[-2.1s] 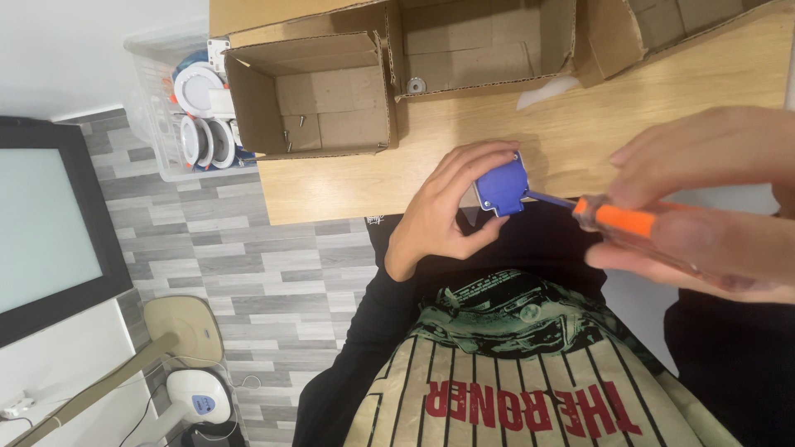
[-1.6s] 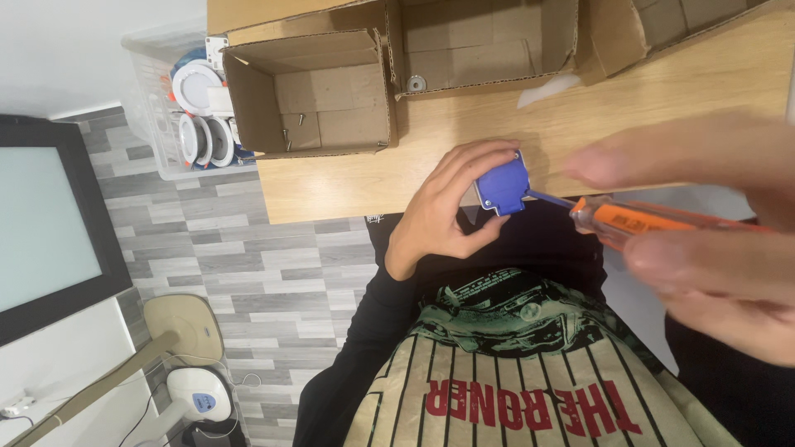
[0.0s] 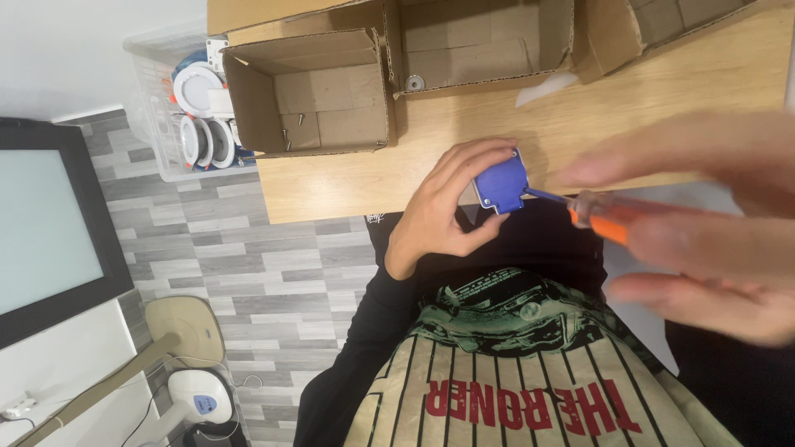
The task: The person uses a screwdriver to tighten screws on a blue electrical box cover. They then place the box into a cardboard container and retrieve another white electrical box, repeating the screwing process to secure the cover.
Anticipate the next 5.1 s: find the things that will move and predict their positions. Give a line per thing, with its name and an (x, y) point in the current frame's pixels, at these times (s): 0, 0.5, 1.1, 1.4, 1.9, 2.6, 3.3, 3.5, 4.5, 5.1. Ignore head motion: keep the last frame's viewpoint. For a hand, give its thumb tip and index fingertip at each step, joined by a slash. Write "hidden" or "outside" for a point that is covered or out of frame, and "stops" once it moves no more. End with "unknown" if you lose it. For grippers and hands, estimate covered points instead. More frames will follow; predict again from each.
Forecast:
orange-handled screwdriver: (591, 210) (581, 195) (689, 81) (659, 93) (579, 116) (583, 114) (584, 110) (584, 111) (586, 103) (580, 108)
assembled white electrical box with blue cover: (498, 183) (497, 182) (500, 186) (505, 183) (505, 176) (494, 169) (487, 193) (502, 198) (499, 176) (507, 193)
left hand: (509, 209)/(511, 155) (509, 208)/(511, 153) (517, 217)/(509, 147) (538, 216)/(510, 150) (510, 205)/(485, 147) (501, 195)/(471, 147) (518, 222)/(485, 164) (518, 228)/(479, 167) (505, 208)/(471, 153) (507, 218)/(478, 173)
right hand: (591, 303)/(623, 207) (602, 188)/(522, 166) outside/(757, 49) (724, 83)/outside (609, 141)/(638, 120) (623, 138)/(642, 125) (643, 125)/(651, 120) (643, 123)/(653, 116) (646, 119)/(657, 115) (644, 116)/(656, 112)

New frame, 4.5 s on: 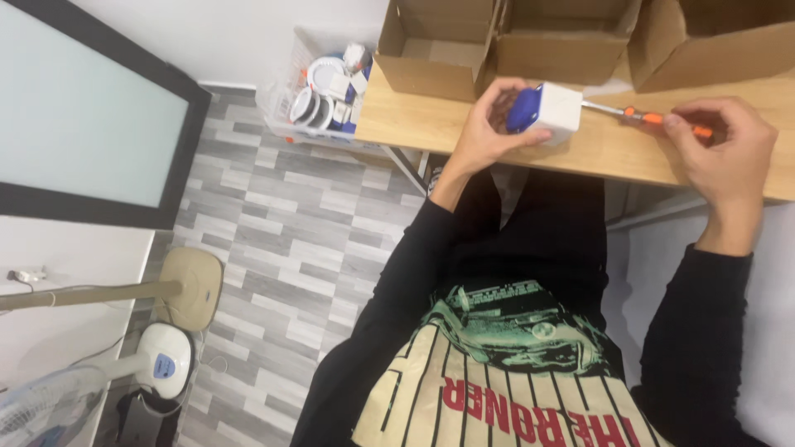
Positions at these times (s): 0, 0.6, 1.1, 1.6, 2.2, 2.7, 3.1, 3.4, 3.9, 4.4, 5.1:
orange-handled screwdriver: (625, 114) (619, 118) (621, 113) (604, 115) stops
assembled white electrical box with blue cover: (545, 113) (549, 120) (548, 117) (559, 129) (551, 147) (507, 151) (342, 102) (313, 91) (334, 114) hidden hidden
left hand: (543, 140)/(529, 92) (543, 143)/(531, 99) (534, 144)/(544, 94) (556, 172)/(550, 86) (525, 168)/(541, 121) (502, 184)/(495, 137) (364, 124)/(318, 102) (330, 98)/(296, 90) (347, 113)/(321, 110) outside outside
right hand: (669, 116)/(678, 113) (668, 114)/(678, 111) (653, 118)/(655, 114) (557, 153)/(585, 100) (556, 156)/(565, 118) (531, 186)/(539, 132) unknown

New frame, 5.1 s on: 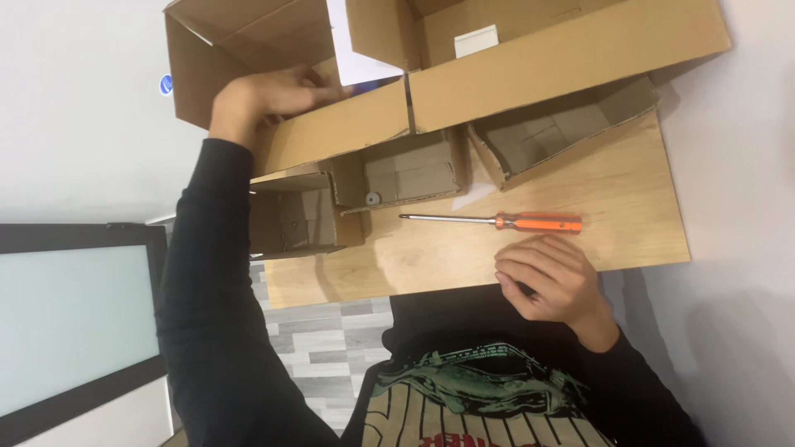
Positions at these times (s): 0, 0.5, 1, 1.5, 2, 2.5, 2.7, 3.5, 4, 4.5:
blue electrical box cover: (365, 87) (325, 67) (272, 42) (323, 378) (399, 375) (394, 351) (396, 343) (386, 319) (401, 305) (431, 291)
white electrical box base: (476, 41) (476, 41) (476, 41) (476, 41) (478, 28) (481, 10) (490, 125) (451, 285) (450, 272) (453, 278)
left hand: (355, 86)/(327, 93) (403, 74)/(396, 79) (295, 54)/(270, 58) (342, 393)/(351, 368) (414, 385)/(428, 370) (411, 374)/(406, 324) (410, 363)/(396, 318) (418, 340)/(386, 288) (424, 335)/(399, 280) (446, 315)/(433, 275)
right hand: (503, 265)/(499, 270) (505, 263)/(501, 270) (519, 268)/(514, 263) (413, 57)/(428, 9) (464, 68)/(454, 51) (436, 86)/outside (465, 192)/(446, 96) (451, 323)/(437, 259) (452, 318)/(435, 249) (446, 307)/(439, 249)

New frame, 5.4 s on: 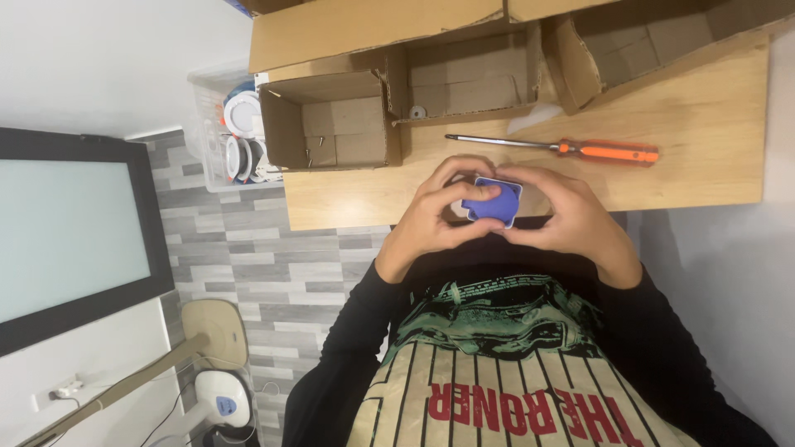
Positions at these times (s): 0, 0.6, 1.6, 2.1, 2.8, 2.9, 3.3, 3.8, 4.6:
blue electrical box cover: (492, 202) (487, 194) (481, 188) (472, 192) (472, 179) (475, 179) (473, 182) (475, 187) (486, 203)
white electrical box base: (494, 202) (488, 191) (477, 185) (475, 181) (473, 177) (475, 178) (480, 178) (484, 177) (491, 183)
small white round cable grommet: (417, 112) (417, 112) hidden hidden (500, 130) (535, 148) (524, 191) (516, 193) (518, 187)
left hand: (501, 226)/(501, 190) (497, 218)/(491, 181) (483, 212)/(483, 177) (471, 216)/(477, 172) (487, 216)/(465, 177) (490, 212)/(467, 170) (494, 211)/(468, 162) (493, 214)/(462, 170) (497, 215)/(479, 197)
right hand: (500, 229)/(502, 170) (491, 231)/(486, 164) (448, 126)/(421, 125) (458, 123)/(450, 119) (525, 165)/(500, 124) (542, 176)/(547, 139) (524, 204)/(531, 186) (516, 206)/(522, 192) (528, 208)/(523, 204)

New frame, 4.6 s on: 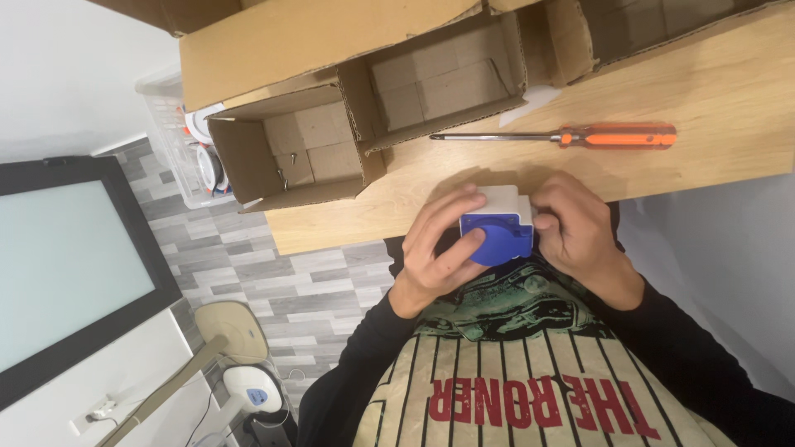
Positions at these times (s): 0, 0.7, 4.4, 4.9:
blue electrical box cover: (496, 238) (490, 224) (481, 215) (482, 215)
white electrical box base: (497, 211) (495, 202) (476, 212) (480, 214)
small metal screw: hidden hidden (453, 225) (494, 219)
left hand: (508, 245)/(488, 237) (512, 243)/(477, 214) (462, 225)/(457, 214) (505, 250)/(495, 224)
right hand: (539, 228)/(530, 213) (554, 215)/(559, 192) unknown

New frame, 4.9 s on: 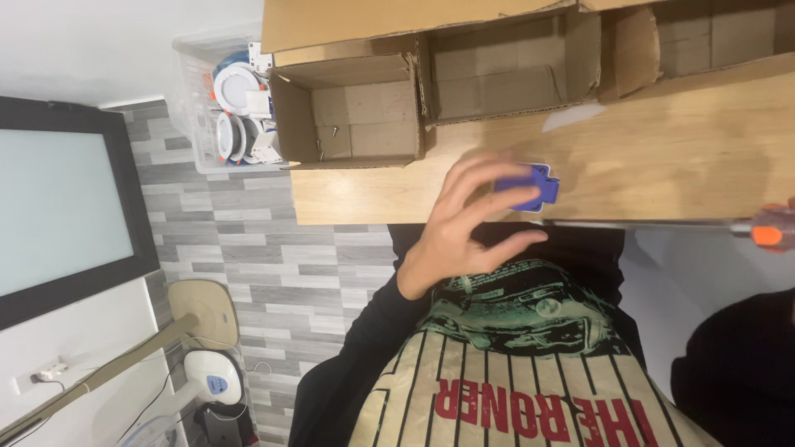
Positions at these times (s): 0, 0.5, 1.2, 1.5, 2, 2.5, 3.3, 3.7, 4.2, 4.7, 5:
orange-handled screwdriver: hidden (691, 222) (660, 218) (657, 213) (648, 226) (655, 230) (655, 231) (644, 236) (649, 233) (652, 231) (657, 233)
blue electrical box cover: (527, 187) (530, 196) (540, 198) (541, 198) stops
white electrical box base: (524, 186) (523, 199) (533, 199) (534, 199) stops
small metal screw: (530, 200) (555, 207) (566, 202) (568, 200) (572, 201) (573, 200) (571, 202) (573, 202) (576, 202) stops
left hand: (539, 228)/(541, 195) (523, 220)/(540, 189) (550, 232)/(547, 181) (553, 233)/(551, 177) stops

